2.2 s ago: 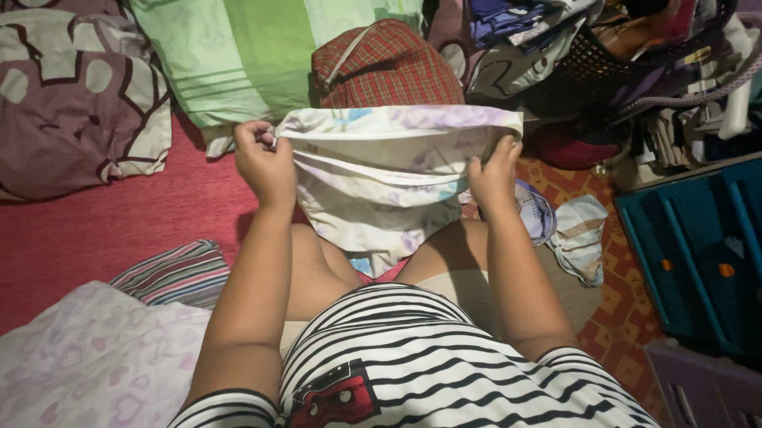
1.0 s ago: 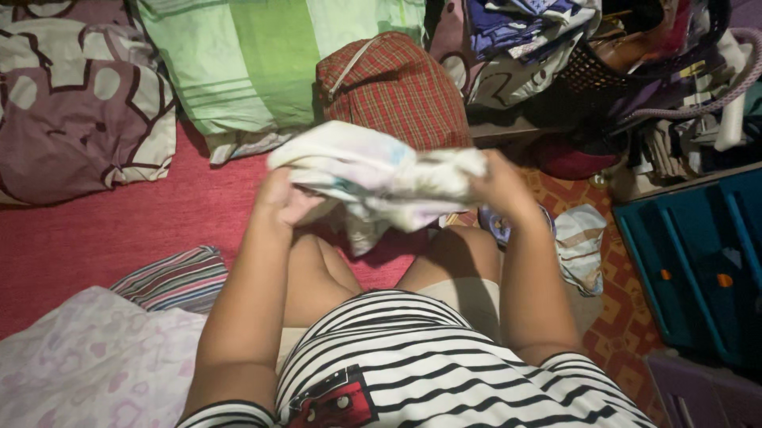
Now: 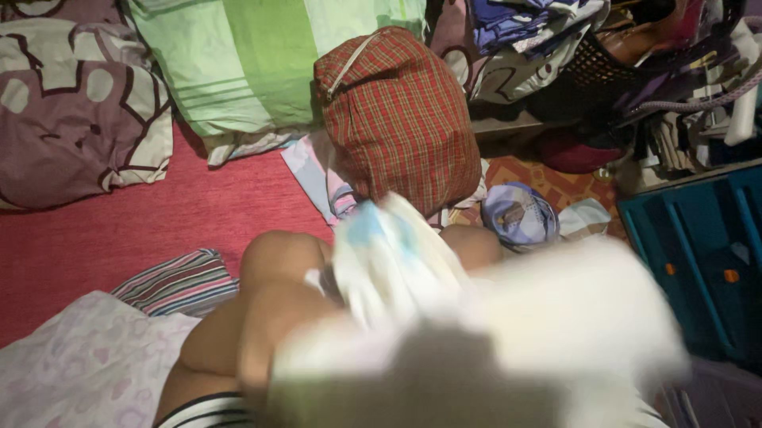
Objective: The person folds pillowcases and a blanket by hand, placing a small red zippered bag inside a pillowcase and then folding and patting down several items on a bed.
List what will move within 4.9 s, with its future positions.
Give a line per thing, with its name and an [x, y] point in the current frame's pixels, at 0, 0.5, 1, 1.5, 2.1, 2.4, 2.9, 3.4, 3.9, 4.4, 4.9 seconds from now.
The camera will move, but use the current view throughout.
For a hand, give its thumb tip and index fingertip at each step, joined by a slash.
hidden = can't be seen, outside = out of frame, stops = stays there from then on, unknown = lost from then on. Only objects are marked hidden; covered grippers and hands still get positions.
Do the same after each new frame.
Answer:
white floral pillowcase: [441, 309] [427, 234] [365, 156] [360, 146] [329, 195] [298, 158] [296, 111] [301, 121] [358, 94] [336, 102] [392, 86]
red plaid zippered bag: [396, 117] [396, 117] [396, 117] [412, 130] [387, 138] [393, 148] [431, 142] [425, 142] [415, 159] [405, 175] [397, 189]
left hand: [357, 212]/[379, 197] [312, 173]/[325, 163] [280, 150]/[278, 131] [353, 165]/[303, 111] [329, 146]/[331, 137] [294, 100]/[299, 83] [266, 52]/[266, 43] [323, 84]/[323, 52] [460, 166]/[453, 155] [454, 156]/[451, 152] [322, 129]/[310, 119]
right hand: [464, 253]/[445, 216] [541, 259]/[533, 177] [448, 101]/[452, 83] [448, 80]/[451, 84] [421, 112]/[420, 102] [440, 108]/[435, 103] [496, 134]/[497, 110] [478, 126]/[495, 94] [365, 125]/[365, 83] [372, 125]/[368, 99] [442, 86]/[435, 67]

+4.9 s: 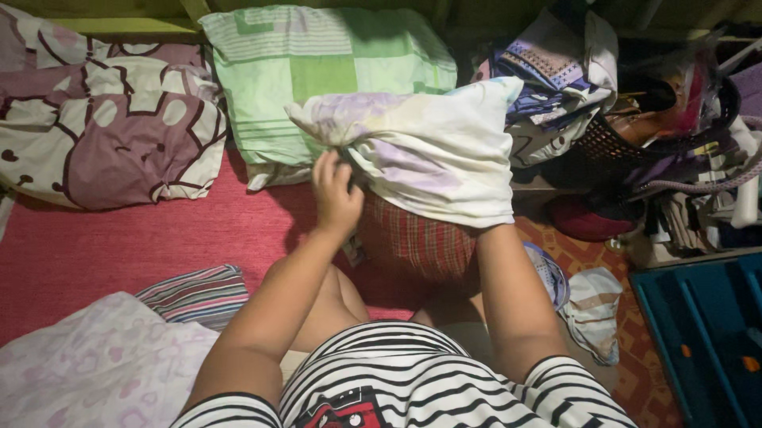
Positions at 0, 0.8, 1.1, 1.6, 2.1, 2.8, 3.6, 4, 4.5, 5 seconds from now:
white floral pillowcase: [423, 149] [407, 183] [406, 183] [391, 186] [410, 180] [457, 173] [378, 202] [360, 183] [329, 160] [371, 168]
red plaid zippered bag: [423, 238] [399, 267] [390, 267] [400, 289] [399, 271] [431, 279] [432, 278] [420, 268] [363, 254] [382, 278]
left hand: [356, 179]/[347, 169] [347, 222]/[347, 211] [358, 210]/[362, 199] [429, 236]/[423, 223] [396, 213]/[392, 199] [440, 254]/[446, 238] [386, 315]/[374, 301] [436, 210]/[422, 196] [366, 173]/[363, 169] [406, 233]/[394, 221]
right hand: [466, 153]/[461, 136] [430, 181]/[429, 176] [391, 211]/[393, 199] [395, 170]/[402, 163] [398, 165]/[396, 154] [440, 156]/[441, 143] [462, 215]/[467, 208] [460, 234]/[452, 227] [374, 273]/[390, 237] [381, 246]/[394, 225]

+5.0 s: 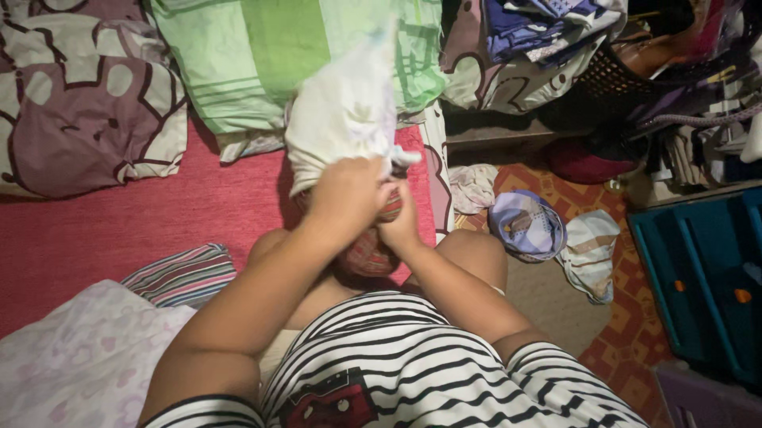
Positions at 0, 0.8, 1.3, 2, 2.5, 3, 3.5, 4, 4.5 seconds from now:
white floral pillowcase: [345, 119] [379, 118] [385, 115] [398, 130] [393, 72] [408, 24] [389, 148] [389, 160] [406, 136]
red plaid zippered bag: [371, 238] [393, 231] [423, 190] [397, 189] hidden hidden hidden hidden hidden
left hand: [391, 191]/[377, 178] [357, 160]/[370, 136] [351, 201]/[354, 184] [282, 142]/[284, 133] outside outside [380, 217]/[379, 221] [352, 94]/[328, 81] [313, 140]/[295, 142]
right hand: [368, 204]/[380, 180] [423, 178]/[436, 160] [417, 162]/[408, 154] [442, 181]/[453, 180] outside outside [529, 167]/[524, 157] [430, 190]/[441, 176] [517, 78]/[537, 44]

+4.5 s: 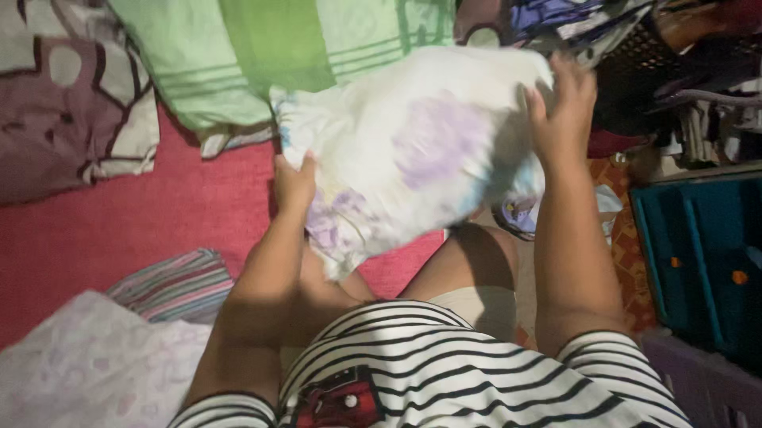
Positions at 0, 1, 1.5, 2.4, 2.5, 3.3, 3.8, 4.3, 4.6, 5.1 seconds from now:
white floral pillowcase: [411, 152] [388, 167] [369, 169] [352, 163] [354, 167] [360, 168] [349, 162] [333, 160] [321, 166] [324, 175]
left hand: [310, 154]/[291, 155] [325, 125]/[295, 109] [250, 101]/[218, 84] [344, 170]/[327, 139] [317, 142]/[298, 123] [267, 99]/[234, 88] [365, 165]/[345, 132] [361, 178]/[351, 147] [433, 251]/[433, 245] [407, 297]/[406, 289]
right hand: [533, 93]/[556, 56] [467, 160]/[483, 146] [502, 165]/[519, 160] [448, 104]/[453, 98] [444, 119]/[448, 115] [443, 125]/[445, 111] [363, 180]/[363, 149] [448, 238]/[446, 236] [451, 237]/[448, 232] [457, 210]/[459, 207]

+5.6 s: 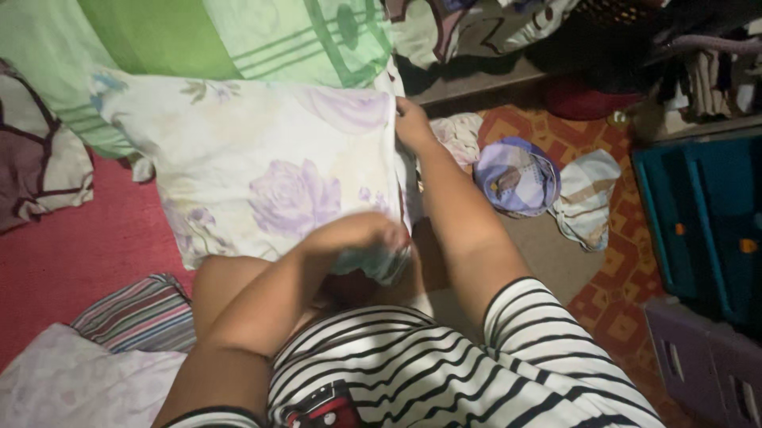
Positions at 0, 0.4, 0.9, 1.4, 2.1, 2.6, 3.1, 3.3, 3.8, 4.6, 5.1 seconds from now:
white floral pillowcase: [274, 172] [270, 177] [264, 170] [269, 170] [286, 132] [266, 131] [211, 23] outside outside outside outside
mauve and cream bunny-print pillow: [36, 155] [36, 155] [36, 155] [36, 155] [36, 155] [36, 155] [36, 155] [36, 155] [36, 155] outside outside
left hand: [390, 243]/[396, 246] [383, 77]/[372, 85] [382, 88]/[378, 99] [375, 72]/[381, 77] [241, 44]/[219, 26] [100, 89]/[54, 74] unknown
right hand: [385, 112]/[383, 102] [395, 87]/[391, 77] [392, 84]/[389, 77] [397, 90]/[401, 88] [403, 174]/[408, 155] [387, 127]/[389, 116] outside outside outside outside outside

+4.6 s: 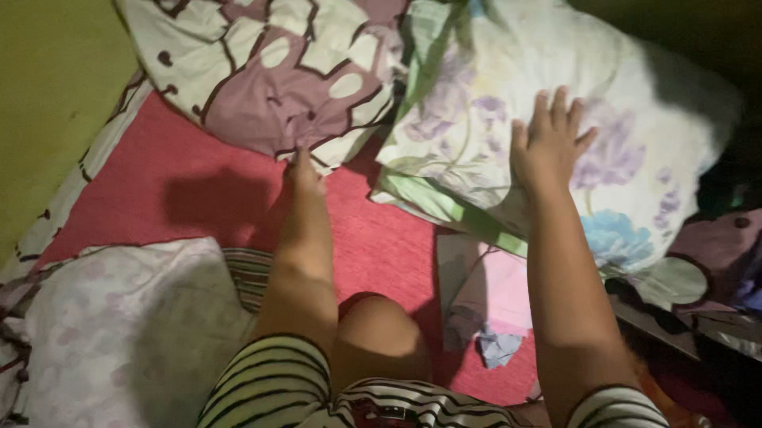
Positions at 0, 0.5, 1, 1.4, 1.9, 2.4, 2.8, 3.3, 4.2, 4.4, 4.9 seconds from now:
mauve and cream bunny-print pillow: [268, 71] [260, 68] [320, 83] [287, 51] [234, 131] [218, 179] stops
cream and mauve bunny-print pillow with pink ears: outside outside outside outside outside [315, 62] [324, 44] [316, 53] [499, 253] [508, 381] [470, 359]
left hand: [303, 144]/[303, 145] [279, 56]/[285, 55] [367, 131]/[360, 128] [335, 78]/[323, 68] [197, 144]/[176, 129] [404, 118]/[399, 94] [396, 101]/[387, 98] [388, 116]/[387, 92] [423, 252]/[431, 220] outside [410, 277]/[392, 244]
right hand: [516, 128]/[542, 97] [528, 143]/[545, 113] [528, 145]/[546, 116] [526, 141]/[544, 112] [529, 144]/[547, 119] [535, 144]/[555, 117] [553, 142]/[575, 111] [544, 145]/[565, 116] [553, 243]/[555, 212] [605, 330]/[591, 298] [565, 399]/[547, 372]

